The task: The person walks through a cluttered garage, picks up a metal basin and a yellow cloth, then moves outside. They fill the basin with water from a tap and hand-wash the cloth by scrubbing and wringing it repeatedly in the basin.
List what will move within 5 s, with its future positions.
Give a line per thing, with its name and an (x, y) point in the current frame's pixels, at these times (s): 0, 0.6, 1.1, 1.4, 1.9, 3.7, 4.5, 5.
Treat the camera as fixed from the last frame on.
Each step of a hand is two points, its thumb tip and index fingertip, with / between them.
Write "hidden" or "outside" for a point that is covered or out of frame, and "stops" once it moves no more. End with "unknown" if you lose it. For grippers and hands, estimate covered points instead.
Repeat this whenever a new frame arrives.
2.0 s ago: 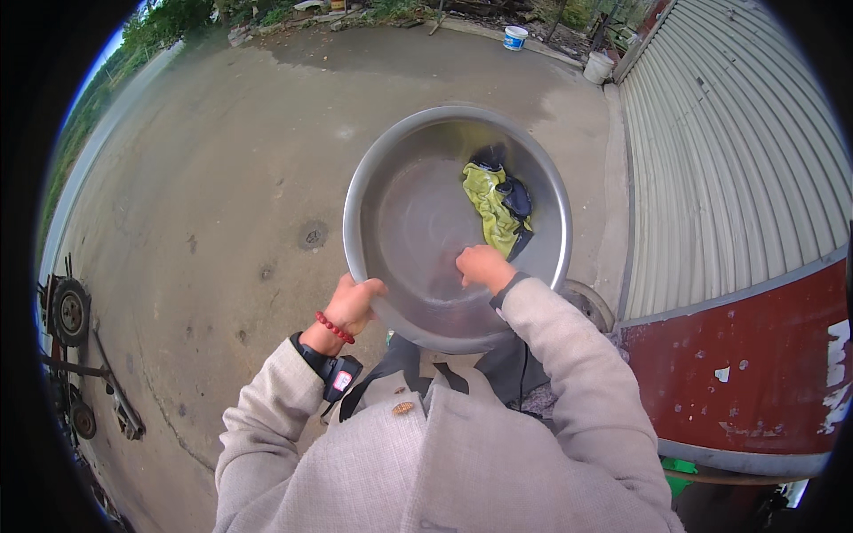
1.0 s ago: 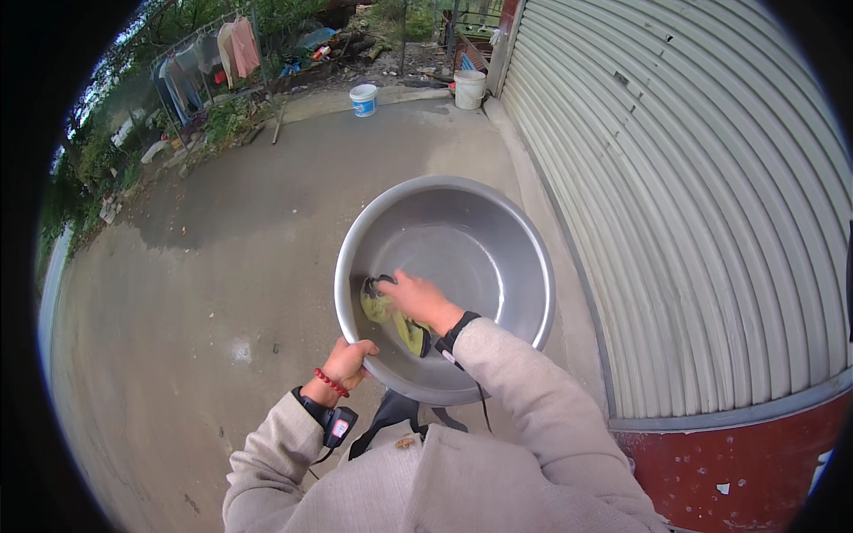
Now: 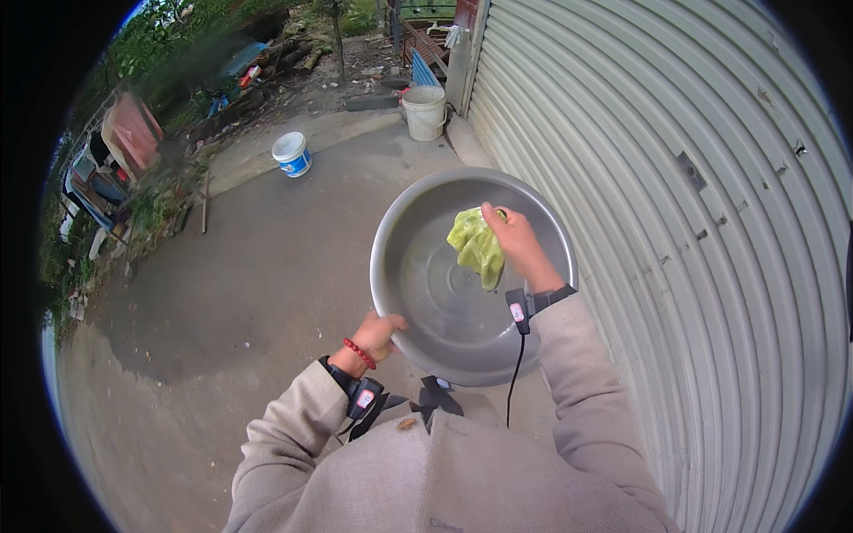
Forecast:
round metal basin: (473, 276) (428, 147) (436, 93) (421, 82) (413, 73) (417, 80) (416, 93) (417, 92)
yellow and navy cloth: (478, 244) (425, 142) (430, 96) (421, 74) (411, 68) (417, 82) (415, 97) (415, 95)
left hand: (403, 324)/(405, 313) (386, 160)/(387, 163) (403, 98)/(402, 101) (397, 85)/(396, 89) (392, 76)/(391, 80) (408, 88)/(408, 93) (411, 105)/(411, 109) (413, 103)/(412, 107)
right hand: (483, 214)/(481, 220) (442, 112)/(447, 120) (442, 100)/(435, 96) (431, 64)/(431, 57) (430, 30)/(434, 24) (429, 23)/(427, 23) (436, 17)/(431, 19) (435, 17)/(430, 19)

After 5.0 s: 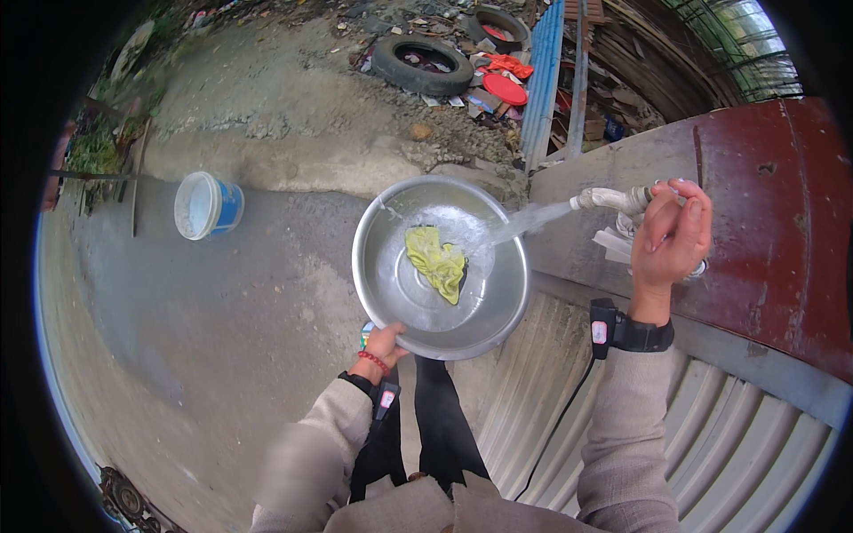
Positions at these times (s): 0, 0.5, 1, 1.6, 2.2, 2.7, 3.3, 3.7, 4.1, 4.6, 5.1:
round metal basin: (441, 268) (441, 269) (440, 270) (337, 373) (297, 374) (299, 364) stops
yellow and navy cloth: (436, 263) (437, 261) (437, 264) (341, 356) (293, 358) (290, 363) (287, 377) (286, 362) (290, 356) (279, 360) (304, 359)
white water tap: (626, 200) (602, 190) (602, 196) (612, 205) hidden hidden hidden hidden hidden hidden hidden
left hand: (402, 327)/(401, 318) (400, 331)/(401, 321) (397, 330)/(396, 323) (325, 433)/(324, 420) (306, 418)/(306, 413) (275, 399)/(268, 399) (278, 380)/(290, 370) (283, 371)/(280, 364) (301, 372)/(302, 366) (274, 372)/(272, 373) (306, 377)/(301, 369)
right hand: (696, 203)/(672, 178) (618, 123)/(626, 93) (623, 157)/(624, 120) (355, 357)/(350, 326) (304, 359)/(296, 339) (299, 358)/(286, 347) (286, 383)/(288, 378) (281, 350)/(282, 346) (293, 346)/(289, 343) (290, 350)/(287, 352) (319, 361)/(307, 354)

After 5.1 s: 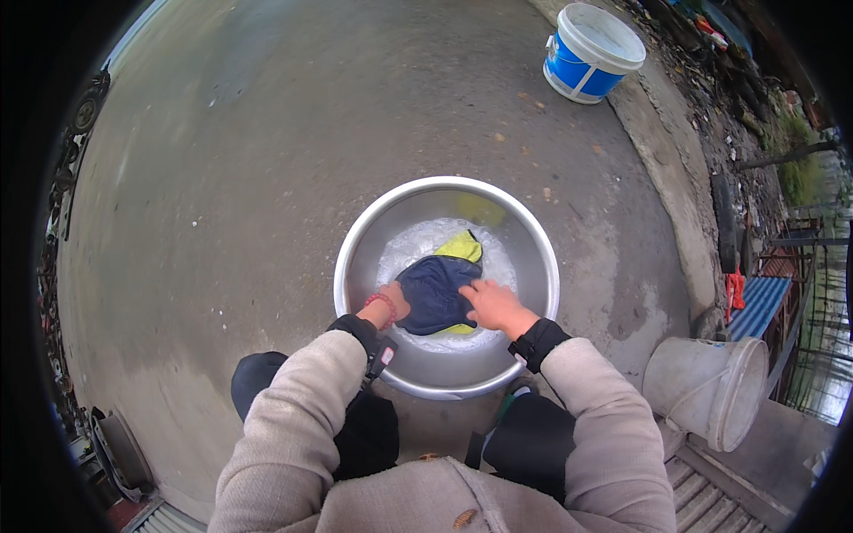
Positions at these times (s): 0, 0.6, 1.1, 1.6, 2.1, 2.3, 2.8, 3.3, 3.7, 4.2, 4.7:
yellow and navy cloth: (439, 286) (436, 283) (414, 268) (410, 264) (429, 265) (429, 260) (400, 281) (436, 262) (432, 276) (438, 277) (431, 282)
left hand: (399, 302)/(400, 284) (405, 286)/(391, 287) (399, 253)/(411, 251) (386, 263)/(397, 277) (402, 253)/(415, 253) (392, 258)/(394, 266) (396, 251)/(412, 260) (394, 283)/(389, 258) (409, 333)/(407, 321) (417, 324)/(412, 317) (418, 342)/(420, 331)
right hand: (468, 318)/(463, 289) (432, 279)/(446, 264) (426, 251)/(431, 252) (397, 296)/(408, 278) (447, 237)/(458, 237) (457, 267)/(466, 250) (391, 263)/(404, 269) (476, 269)/(474, 255) (467, 297)/(472, 256) (472, 263)/(474, 246) (461, 279)/(462, 246)

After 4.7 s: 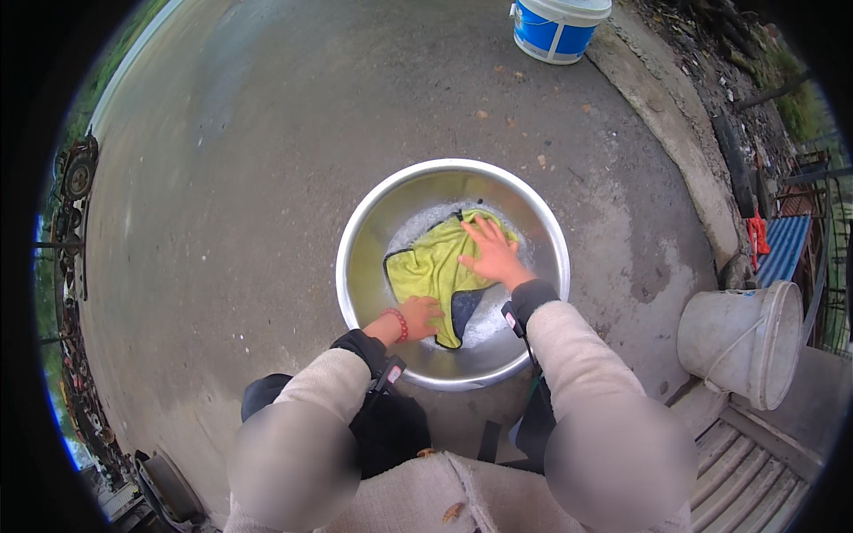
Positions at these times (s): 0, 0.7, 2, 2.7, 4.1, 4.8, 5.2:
yellow and navy cloth: (439, 272) (440, 264) (413, 263) (435, 249) (429, 276) (434, 274) (402, 270)
left hand: (435, 335)/(437, 323) (410, 282)/(396, 273) (415, 264)/(423, 261) (376, 233)/(381, 250) (415, 254)/(430, 256) (415, 278)/(405, 269) (390, 247)/(420, 262)
right hand: (468, 264)/(463, 230) (459, 259)/(464, 224) (406, 237)/(417, 240) (473, 241)/(482, 231) (416, 251)/(430, 249) (452, 280)/(444, 254) (393, 282)/(401, 274)

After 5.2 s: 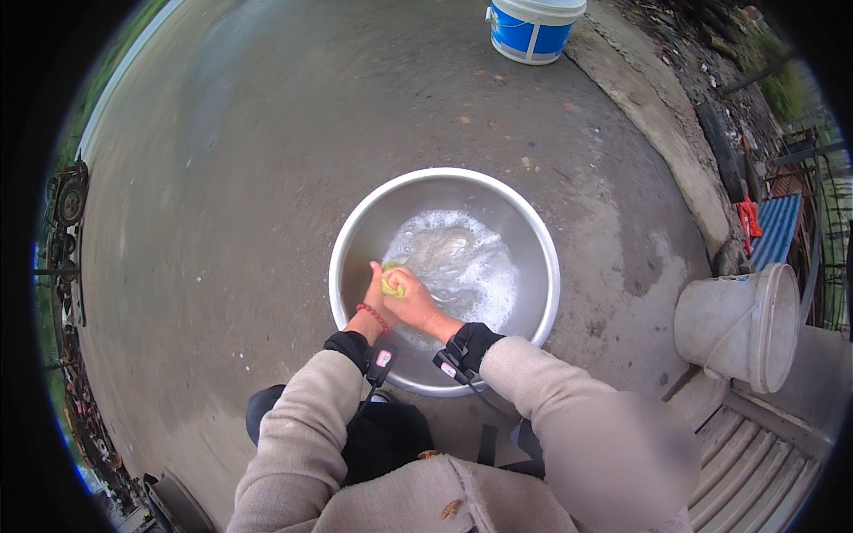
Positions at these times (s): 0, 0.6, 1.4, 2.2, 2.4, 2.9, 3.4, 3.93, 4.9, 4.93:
yellow and navy cloth: (393, 281) (394, 267) (425, 277) (421, 279) (399, 276) (426, 276) (430, 276) (386, 280) (407, 271) (409, 264)
left hand: (380, 259)/(411, 271) (391, 251)/(417, 250) (386, 275)/(380, 275) (414, 272)/(423, 268) (414, 269)/(420, 264) (402, 285)/(388, 274) (396, 281)/(395, 284) (383, 268)/(397, 275) (394, 257)/(415, 260) (398, 258)/(416, 261)
right hand: (385, 293)/(392, 285) (384, 265)/(398, 267) (447, 262)/(456, 233) (408, 247)/(420, 256) (392, 257)/(407, 264) (446, 275)/(448, 240) (454, 274)/(445, 244) (361, 303)/(369, 301) (380, 285)/(398, 289) (385, 277)/(402, 283)

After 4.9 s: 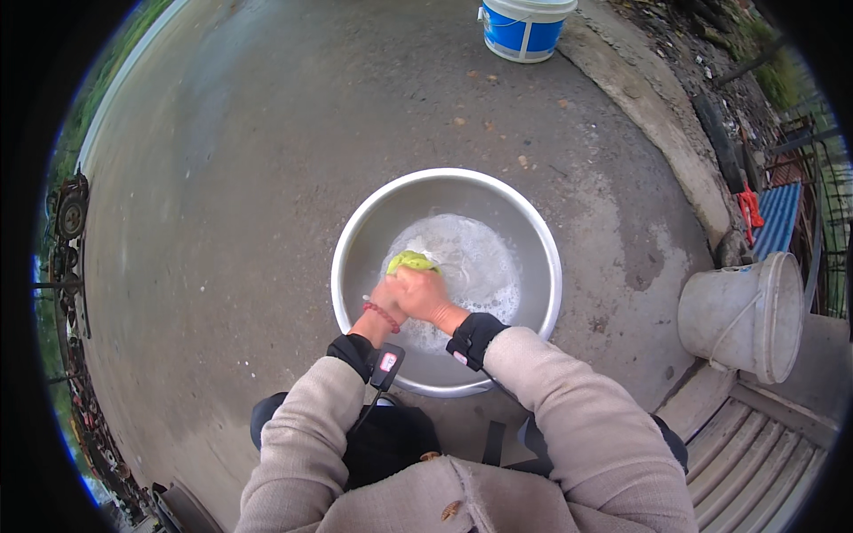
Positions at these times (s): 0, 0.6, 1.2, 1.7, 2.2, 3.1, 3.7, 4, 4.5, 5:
yellow and navy cloth: (411, 266) (401, 274) (436, 267) (386, 281) (454, 257) (427, 284) (449, 255) (433, 267) (381, 296) (436, 262)
left hand: (399, 262)/(417, 263) (379, 262)/(412, 270) (406, 263)/(409, 264) (407, 285)/(415, 283) (386, 265)/(376, 266) (405, 290)/(403, 282) (405, 296)/(400, 297) (409, 287)/(400, 284) (366, 265)/(400, 272) (388, 265)/(395, 265)
right hand: (386, 280)/(404, 285) (394, 304)/(389, 283) (467, 238)/(476, 221) (373, 292)/(375, 281) (477, 248)/(483, 234) (458, 255)/(469, 242) (479, 243)/(487, 224) (454, 266)/(455, 249) (373, 300)/(375, 287) (468, 236)/(477, 229)

